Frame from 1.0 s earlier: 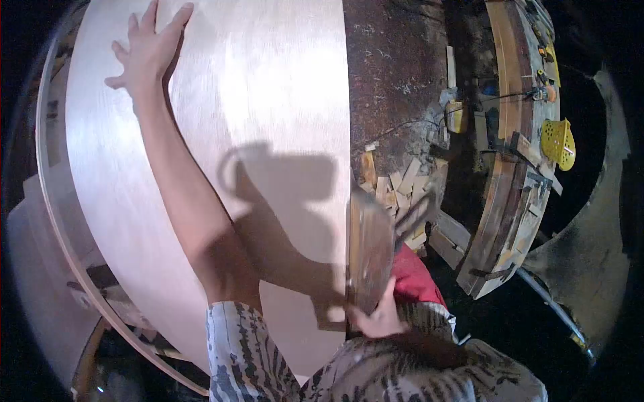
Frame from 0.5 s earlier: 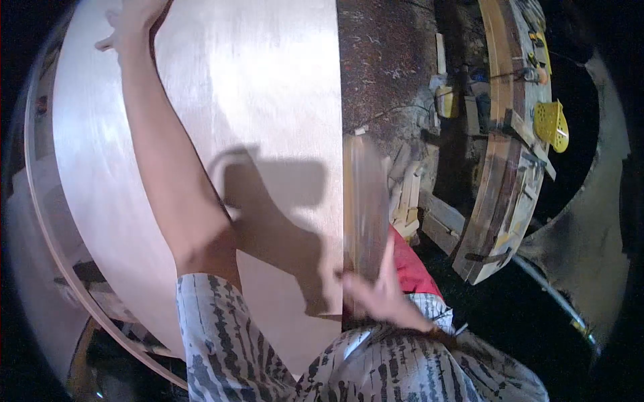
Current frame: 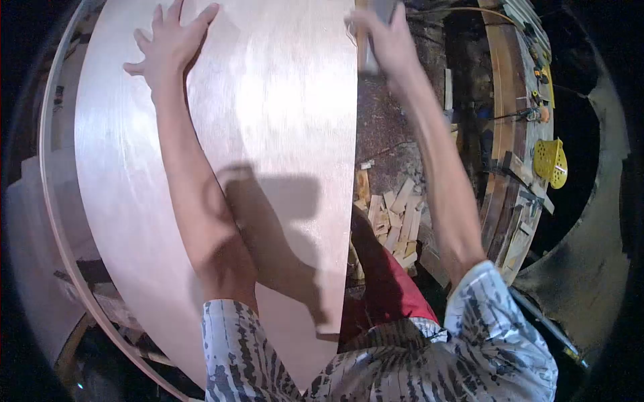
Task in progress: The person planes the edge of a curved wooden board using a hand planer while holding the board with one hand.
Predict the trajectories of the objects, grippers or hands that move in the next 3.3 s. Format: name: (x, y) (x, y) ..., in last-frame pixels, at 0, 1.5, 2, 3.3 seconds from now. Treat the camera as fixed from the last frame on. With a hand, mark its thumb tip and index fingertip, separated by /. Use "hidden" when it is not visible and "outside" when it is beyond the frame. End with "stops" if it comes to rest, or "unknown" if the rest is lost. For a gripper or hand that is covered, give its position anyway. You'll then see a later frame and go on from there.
wooden hand planer: (376, 14) (367, 61) outside outside
left hand: (212, 15)/(175, 2) (205, 13)/outside outside unknown
right hand: (350, 26)/(371, 13) (360, 78)/(371, 72) outside (350, 2)/(359, 4)

